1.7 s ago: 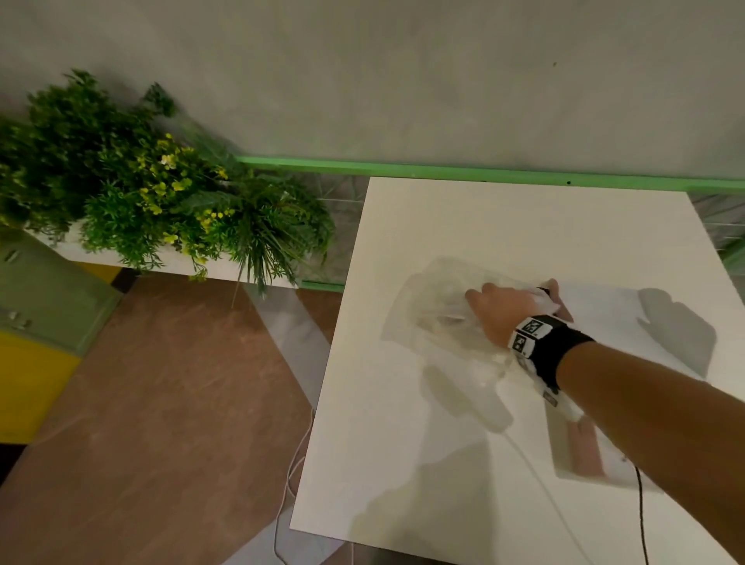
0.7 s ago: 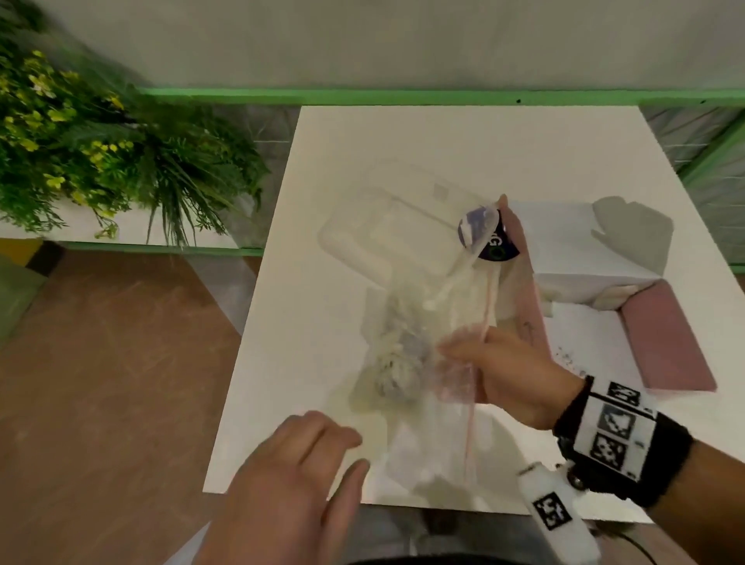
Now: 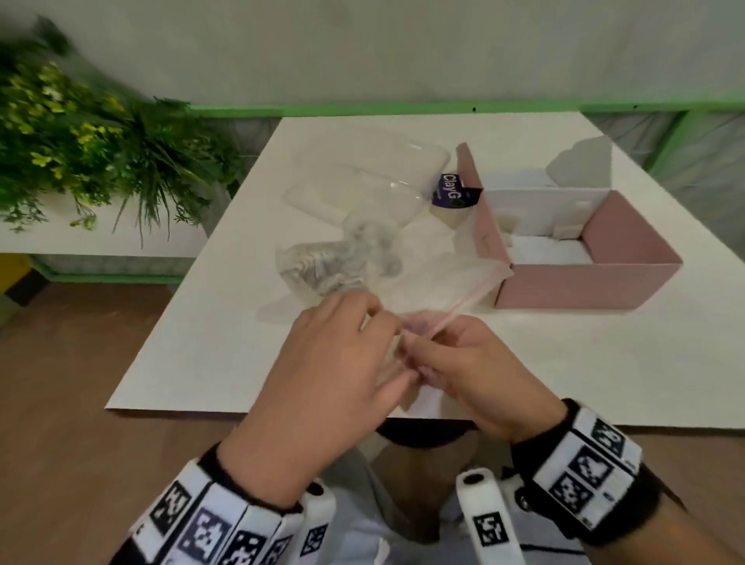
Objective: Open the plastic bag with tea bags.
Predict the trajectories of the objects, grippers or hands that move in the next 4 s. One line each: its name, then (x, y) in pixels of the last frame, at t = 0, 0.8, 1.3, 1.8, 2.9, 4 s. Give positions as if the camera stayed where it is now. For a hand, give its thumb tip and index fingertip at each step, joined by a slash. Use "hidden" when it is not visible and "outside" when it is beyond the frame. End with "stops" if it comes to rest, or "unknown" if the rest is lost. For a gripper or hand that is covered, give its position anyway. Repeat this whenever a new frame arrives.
clear zip plastic bag: (378, 274) (370, 280) (369, 287) (367, 289) (353, 317) (351, 335)
left hand: (410, 375)/(393, 340) (390, 338)/(393, 322) (393, 345)/(399, 351) (401, 356)/(396, 359) (296, 351)/(299, 358) (329, 381)/(308, 337)
right hand: (407, 332)/(389, 330) (409, 327)/(421, 305) (407, 347)/(416, 310) (410, 343)/(412, 323) (449, 335)/(442, 301) (442, 306)/(434, 323)

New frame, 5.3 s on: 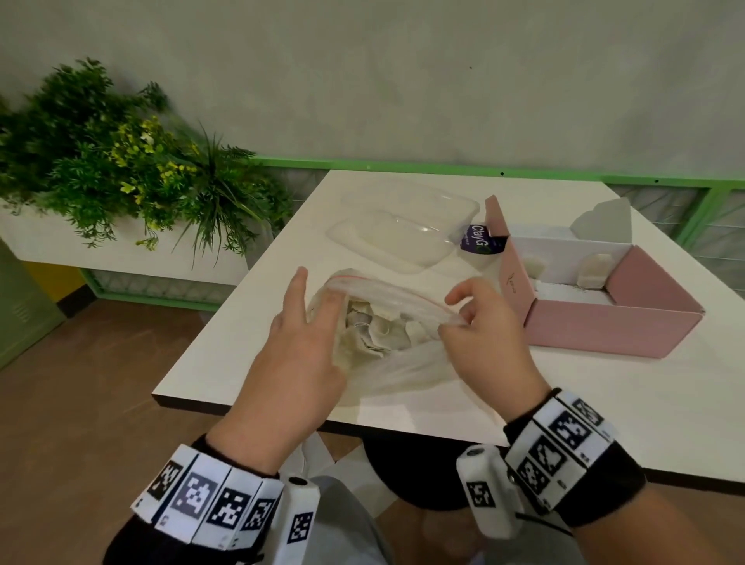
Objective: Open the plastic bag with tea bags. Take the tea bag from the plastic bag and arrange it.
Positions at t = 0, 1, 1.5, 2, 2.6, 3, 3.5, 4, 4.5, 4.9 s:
clear zip plastic bag: (384, 332) (373, 288) (367, 286) (355, 297) (387, 320) stops
tangled bunch of tea bags: hidden hidden (354, 302) (362, 290) (392, 266) (376, 265) (373, 269) (403, 265) (425, 257) (415, 274)
left hand: (330, 365)/(348, 290) (345, 348)/(344, 282) (342, 348)/(334, 265) (346, 342)/(330, 260) (403, 306)/(379, 230) (398, 285)/(383, 231) (371, 292)/(375, 231) (415, 286)/(409, 245) (457, 282)/(419, 249) (398, 289)/(405, 272)
right hand: (446, 328)/(443, 304) (352, 325)/(339, 299) (360, 306)/(354, 312) (386, 285)/(355, 281) (406, 265)/(398, 260) (384, 261)/(370, 259) (391, 272)/(378, 265) (411, 280)/(402, 273) (429, 265)/(421, 259) (424, 278)/(418, 272)

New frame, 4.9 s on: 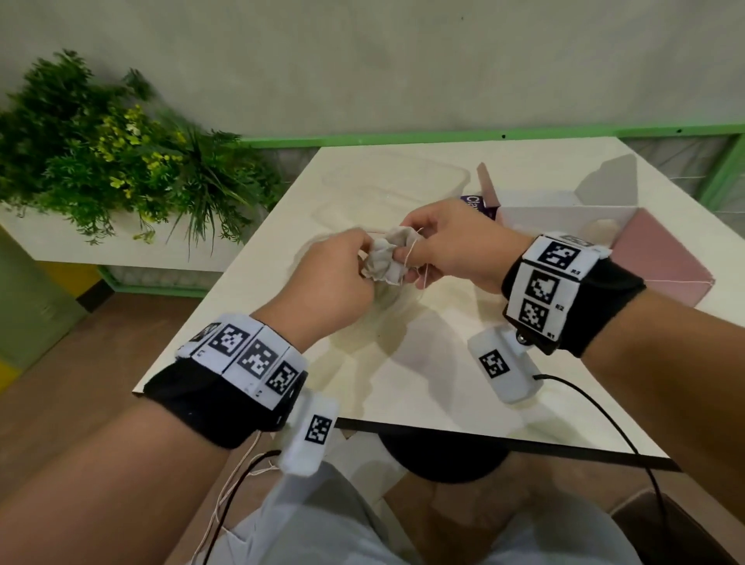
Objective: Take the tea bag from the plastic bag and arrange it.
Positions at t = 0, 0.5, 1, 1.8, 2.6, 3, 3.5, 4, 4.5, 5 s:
tangled bunch of tea bags: (390, 256) (400, 209) (411, 177) (447, 100) (420, 322) (408, 317) (421, 323) (416, 323) (394, 320) (362, 314)
small neat stack of tea bags: hidden hidden hidden hidden hidden hidden (461, 306) (463, 332) (471, 331) (468, 337)
left hand: (372, 273)/(380, 254) (368, 186)/(377, 182) (352, 187)/(363, 190) (429, 256)/(430, 225) (435, 315)/(445, 306) (426, 315)/(431, 309) (432, 320)/(441, 312) (422, 332)/(435, 315) (394, 300)/(405, 310) (359, 288)/(386, 298)
right hand: (400, 260)/(394, 254) (408, 214)/(401, 207) (425, 177)/(417, 168) (459, 100)/(450, 98) (423, 309)/(428, 290) (437, 316)/(447, 316) (448, 299)/(454, 294) (470, 300)/(464, 306) (478, 297)/(473, 307) (454, 314)/(453, 302)

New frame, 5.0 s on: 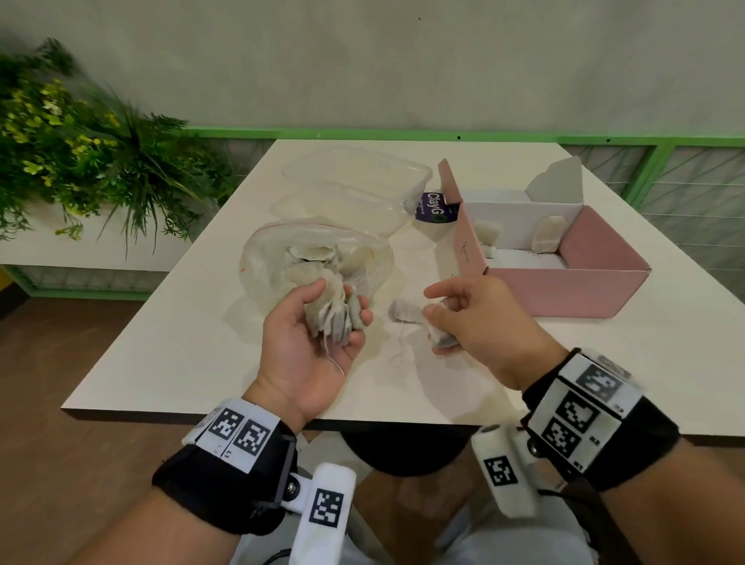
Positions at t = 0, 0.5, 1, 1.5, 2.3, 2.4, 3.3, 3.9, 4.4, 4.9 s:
tangled bunch of tea bags: (333, 309) (349, 308) (371, 326) (369, 316) (370, 318) (372, 319) (373, 319) (373, 326) (374, 325) (375, 337)
small neat stack of tea bags: (438, 328) (417, 320) (416, 326) (415, 318) (435, 292) (431, 302) (427, 303) (394, 310) (435, 264) (393, 296)
left hand: (330, 282)/(358, 291) (355, 306)/(370, 290) (385, 291)/(399, 302) (380, 300)/(384, 292) (374, 319)/(378, 300) (378, 321)/(383, 305) (380, 301)/(389, 299) (379, 308)/(391, 303) (365, 325)/(376, 313) (374, 329)/(389, 309)
right hand: (424, 306)/(422, 295) (412, 304)/(417, 307) (390, 310)/(387, 297) (423, 289)/(419, 284) (440, 263)/(427, 255) (430, 272)/(419, 263) (429, 275)/(422, 274) (397, 296)/(388, 293) (446, 254)/(433, 248) (396, 281)/(394, 282)

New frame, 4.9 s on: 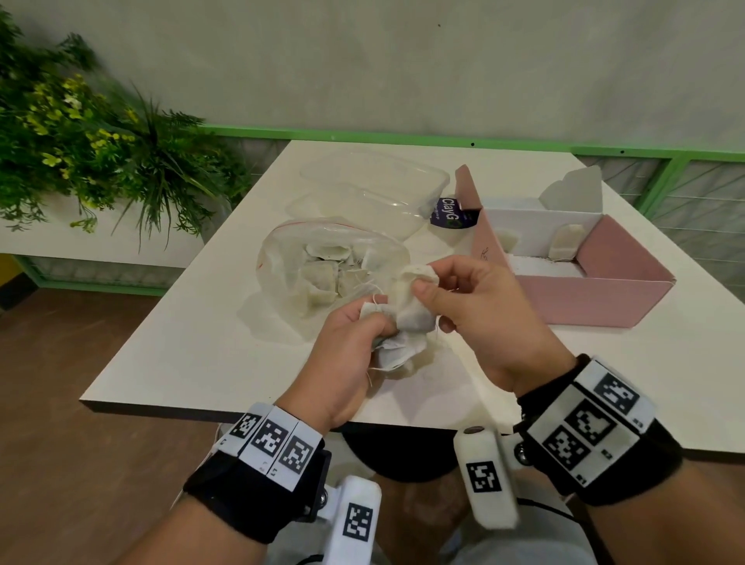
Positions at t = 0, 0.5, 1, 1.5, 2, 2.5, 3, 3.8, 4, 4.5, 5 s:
tangled bunch of tea bags: (393, 340) (393, 331) (391, 333) (390, 326) (368, 312) (365, 314) (369, 316) (376, 323) (378, 323) (361, 313) (366, 312)
small neat stack of tea bags: (414, 299) (501, 242) (419, 329) (468, 297) (401, 350) (428, 344) (435, 318) (438, 321) (460, 318) (408, 352) (406, 352)
left hand: (393, 332)/(408, 313) (388, 318)/(401, 298) (402, 322)/(409, 303) (386, 313)/(401, 297) (372, 303)/(378, 305) (392, 335)/(379, 312) (390, 333)/(376, 311) (395, 349)/(373, 317) (398, 349)/(373, 317) (390, 345)/(369, 310) (387, 354)/(378, 311)
right hand: (418, 285)/(417, 286) (516, 223)/(515, 224) (417, 310)/(414, 314) (476, 281)/(479, 285) (397, 336)/(397, 342) (425, 329)/(425, 330) (433, 303)/(436, 293) (439, 304)/(433, 300) (461, 299)/(451, 300) (405, 333)/(411, 308) (407, 333)/(418, 336)

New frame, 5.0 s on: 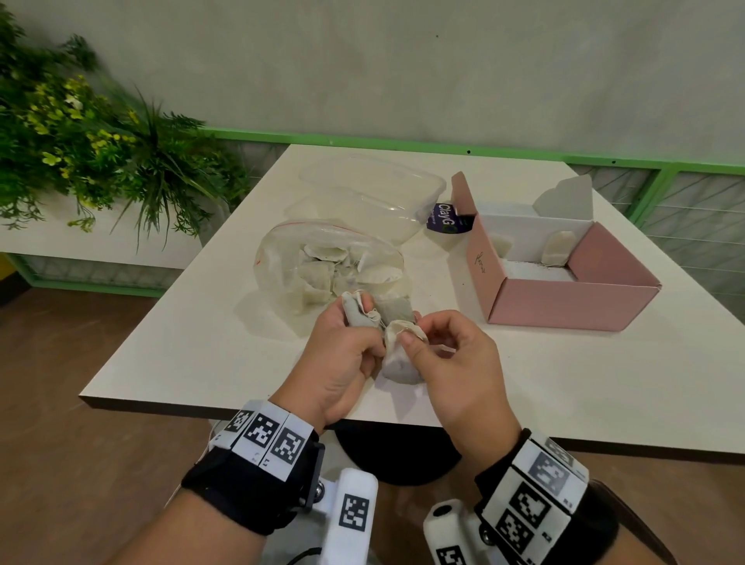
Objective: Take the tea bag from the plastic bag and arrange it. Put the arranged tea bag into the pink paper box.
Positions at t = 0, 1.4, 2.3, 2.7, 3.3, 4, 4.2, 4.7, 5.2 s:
tangled bunch of tea bags: (363, 312) (385, 316) (385, 321) (386, 318) (387, 315) (375, 319) (361, 315) (364, 316) (370, 316)
small neat stack of tea bags: (402, 352) (430, 332) (574, 249) (567, 263) (565, 257) (565, 250) stops
single tea bag: (382, 277) (382, 277) (382, 277) (382, 277) (382, 277) (382, 277) (382, 277) (458, 216) hidden
left hand: (384, 354)/(376, 312) (426, 345)/(414, 309) (401, 318)/(406, 309) (400, 320)/(409, 312) (401, 318)/(412, 310) (369, 294)/(390, 296) (357, 293)/(379, 293) (363, 291)/(382, 294) (368, 289)/(389, 293)
right hand: (403, 334)/(414, 336) (432, 318)/(426, 317) (583, 235)/(574, 234) (577, 239)/(572, 235) (576, 233)/(574, 231) (434, 259)/(424, 259) (396, 276)/(369, 255) (477, 196)/(479, 206) (582, 263)/(591, 265)

